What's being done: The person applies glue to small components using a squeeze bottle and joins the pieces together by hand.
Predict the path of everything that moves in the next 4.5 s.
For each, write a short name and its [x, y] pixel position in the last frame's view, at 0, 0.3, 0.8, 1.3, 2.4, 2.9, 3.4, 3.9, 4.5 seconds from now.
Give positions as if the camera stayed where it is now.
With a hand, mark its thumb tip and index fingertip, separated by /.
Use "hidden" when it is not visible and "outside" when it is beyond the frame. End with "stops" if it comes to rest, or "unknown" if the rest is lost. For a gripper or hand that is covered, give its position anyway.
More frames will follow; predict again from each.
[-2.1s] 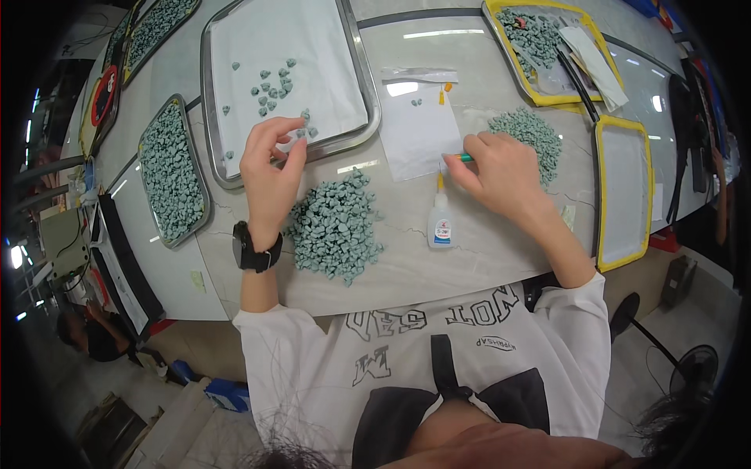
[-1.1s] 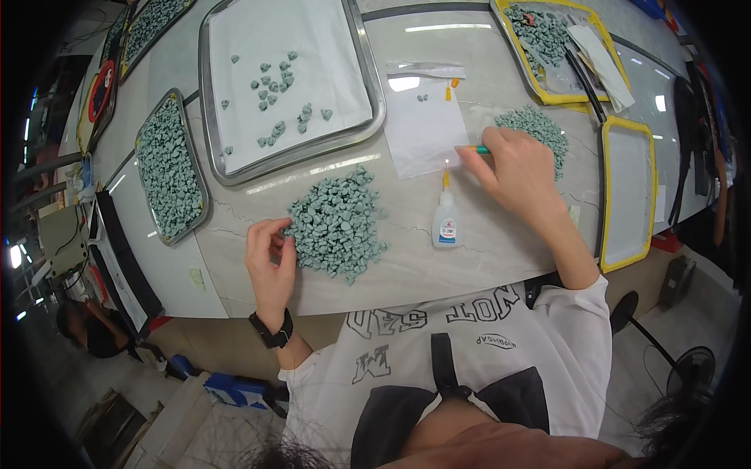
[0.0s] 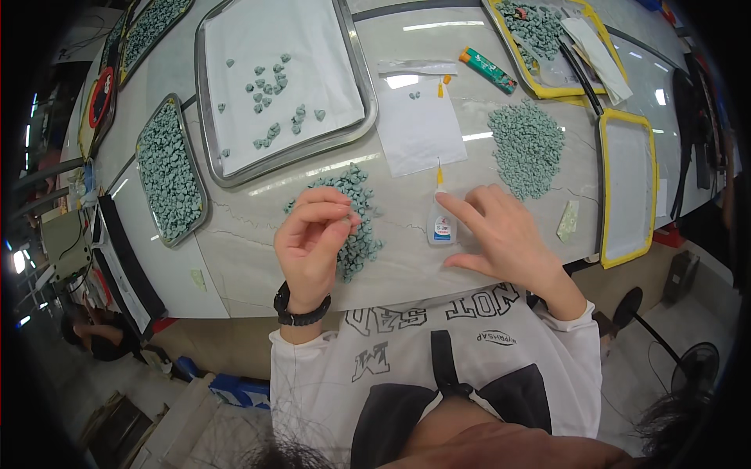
white squeeze glue bottle with orange nozzle: [441, 217] [441, 217] [441, 217] [473, 223] [488, 197] [496, 196] [498, 229] [489, 233] [489, 232]
pale green molded piece: [353, 219] [383, 213] [379, 206] [406, 211] [406, 212] [404, 211] [417, 215] stops
left hand: [341, 226]/[340, 209] [372, 218]/[373, 201] [367, 213]/[374, 198] [399, 222]/[402, 200] [398, 222]/[403, 200] [396, 221]/[402, 199] [408, 228]/[413, 200] stops
right hand: [454, 263]/[446, 198] [446, 256]/[430, 195] [470, 215]/[469, 149] [432, 252]/[455, 193] [458, 194]/[463, 166] [465, 193]/[471, 168] [509, 243]/[457, 215] [483, 238]/[448, 224] [480, 235]/[448, 225]

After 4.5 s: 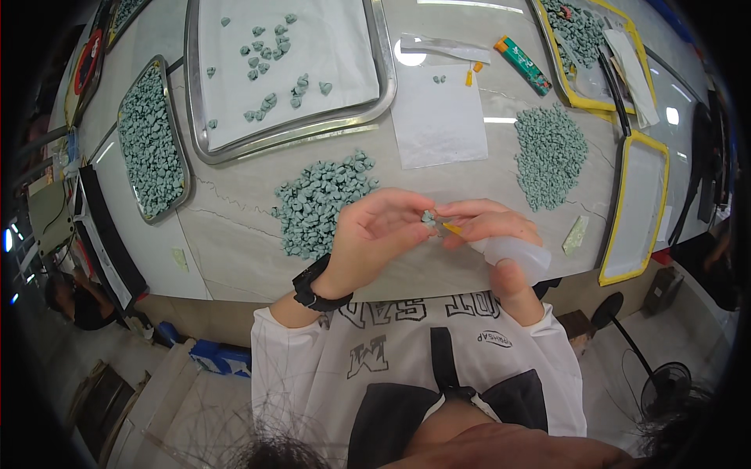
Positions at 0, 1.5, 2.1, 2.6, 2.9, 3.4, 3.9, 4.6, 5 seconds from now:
white squeeze glue bottle with orange nozzle: [508, 253] [480, 187] stops
pale green molded piece: [428, 218] [430, 223] [432, 228] [424, 224] [445, 216] [444, 194] [450, 188] [447, 197] [437, 208]
left hand: [420, 233]/[425, 202] [418, 232]/[428, 208] [421, 242]/[429, 219] [413, 231]/[422, 214] [431, 227]/[440, 210] [427, 213]/[436, 193] [430, 194]/[443, 174] [436, 208]/[446, 185] [423, 217]/[434, 195]
right hand: [501, 259]/[463, 237] [522, 157]/[528, 154] [443, 232]/[448, 224] [432, 223]/[443, 216] [448, 219]/[459, 218] [452, 204]/[458, 201] [459, 193]/[462, 189] [461, 207]/[462, 204] [451, 217]/[449, 212]

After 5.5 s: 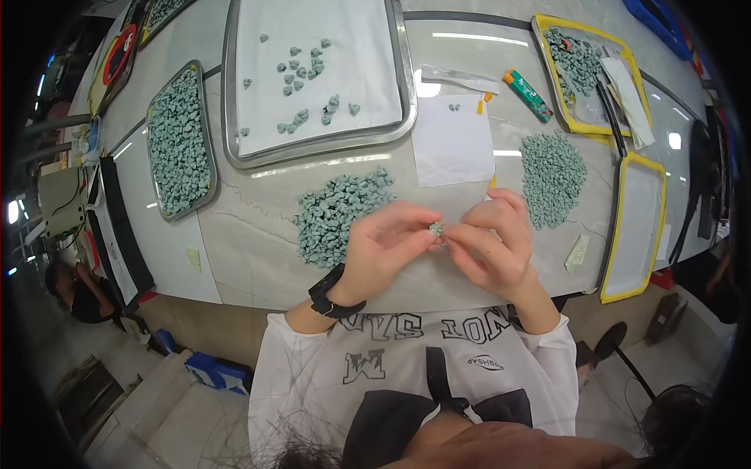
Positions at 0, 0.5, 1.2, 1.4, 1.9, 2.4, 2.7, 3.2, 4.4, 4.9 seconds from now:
white squeeze glue bottle with orange nozzle: [489, 204] [489, 204] [489, 204] [489, 204] [489, 204] [489, 204] [489, 204] [489, 204] [465, 268] [464, 274]
pale green molded piece: [437, 230] [441, 231] [440, 231] [435, 231] [440, 232] [440, 230] hidden hidden [327, 126] [327, 126]
left hand: [425, 237]/[435, 215] [427, 240]/[439, 217] [432, 241]/[441, 221] [426, 240]/[434, 221] [428, 243]/[436, 222] [426, 238]/[433, 221] [425, 239]/[435, 221] [336, 137]/[338, 110] [422, 225]/[432, 218] [420, 240]/[437, 217]
right hand: [455, 239]/[453, 230] [456, 241]/[457, 232] [457, 240]/[453, 230] [454, 243]/[448, 230] [450, 239]/[453, 229] [447, 239]/[449, 227] [447, 239]/[450, 228] [485, 219]/[509, 160] [431, 240]/[445, 228] [439, 254]/[439, 234]

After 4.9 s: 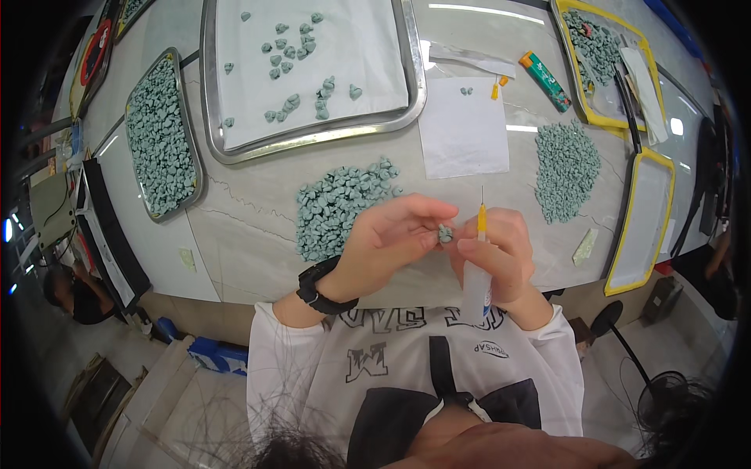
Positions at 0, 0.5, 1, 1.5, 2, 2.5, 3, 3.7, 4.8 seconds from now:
white squeeze glue bottle with orange nozzle: [476, 279] [473, 278] [474, 275] [512, 289] [510, 283] [519, 291] [486, 232] stops
pale green molded piece: [446, 233] [443, 231] [440, 224] [441, 222] [442, 225] [440, 224] [421, 217] [457, 267] [440, 227]
left hand: [430, 242]/[449, 217] [426, 243]/[444, 215] [426, 236]/[442, 209] [426, 236]/[442, 205] [429, 239]/[442, 210] [428, 238]/[439, 208] [413, 229]/[424, 198] [449, 274]/[468, 237] [431, 242]/[441, 219]
right hand: [450, 256]/[453, 240] [447, 241]/[457, 241] [445, 252]/[460, 240] [493, 323]/[473, 252] [485, 286]/[467, 246] [485, 280]/[478, 244] [550, 171]/[549, 155] [459, 240]/[472, 231] [449, 234]/[460, 227]

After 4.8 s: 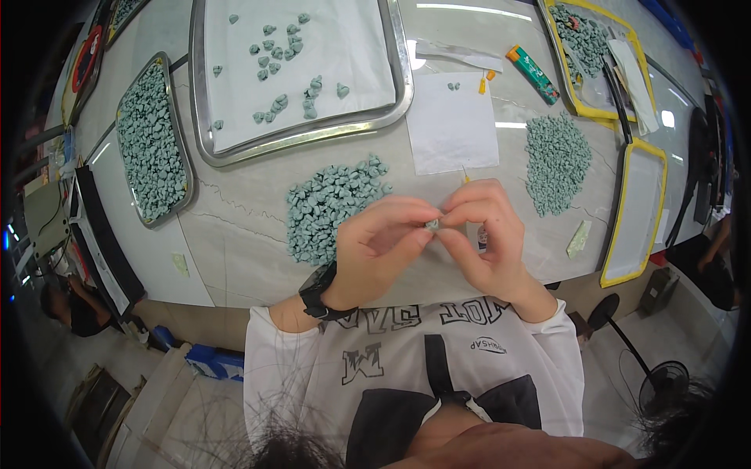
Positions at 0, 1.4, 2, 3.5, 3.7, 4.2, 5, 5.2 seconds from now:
white squeeze glue bottle with orange nozzle: [479, 227] [479, 227] [479, 227] [479, 227] [479, 227] [479, 225] [498, 244] [514, 288]
pale green molded piece: [432, 224] hidden hidden [215, 81] stops
left hand: [423, 238]/[432, 215] [455, 452]/outside [303, 323]/[268, 310] [286, 253]/[274, 229] [280, 234]/[275, 212] [291, 257]/[279, 241] [290, 246]/[270, 223] [289, 250]/[275, 229]
right hand: [441, 230]/[452, 222] [506, 375]/[525, 413] [580, 351]/[600, 326] [532, 251]/[531, 248] [531, 249]/[535, 242] [486, 265]/[484, 208] [463, 241]/[495, 196] [482, 312]/[532, 230]

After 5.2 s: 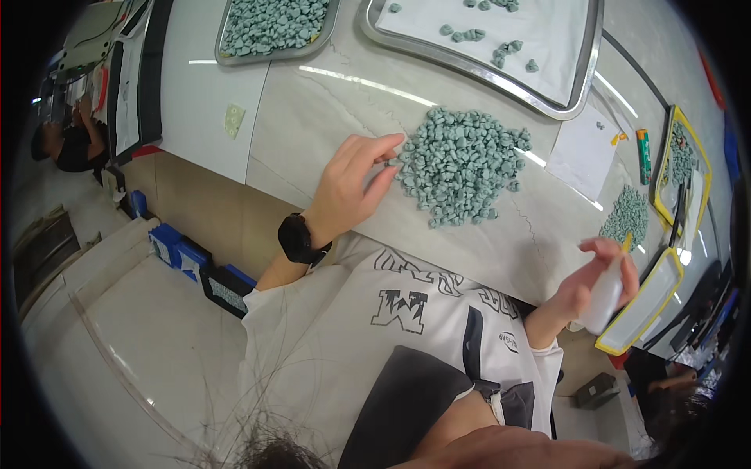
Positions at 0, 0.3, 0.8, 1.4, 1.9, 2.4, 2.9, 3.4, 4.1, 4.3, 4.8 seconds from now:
white squeeze glue bottle with orange nozzle: [604, 293] [575, 392] [598, 402] [561, 280] [584, 274] [583, 269] [586, 270] [594, 210] stops
pale green molded piece: hidden hidden [499, 217] [520, 205] [515, 201] [515, 203] [513, 201] [509, 204] [514, 227] [512, 225] [516, 219]
tiny pale green component: hidden hidden hidden hidden hidden hidden hidden hidden [537, 215] [536, 214] [522, 226]
left hand: [390, 164]/[400, 135] [382, 156]/[398, 143] [483, 207]/[507, 207] [502, 207]/[521, 188] [498, 207]/[523, 188] [499, 212]/[525, 189] [497, 205]/[519, 187] [494, 205]/[515, 190] [496, 232]/[526, 210] [494, 234]/[524, 212] [501, 226]/[526, 206]
right hand: [572, 303]/[626, 257] [501, 451]/[617, 395] [511, 437]/[626, 400] [500, 250]/[557, 244] [555, 316]/[549, 241] [559, 292]/[541, 237] [559, 285]/[543, 239] [580, 230]/[587, 205] [545, 226]/[556, 220] [537, 222]/[550, 216] [521, 233]/[530, 231]

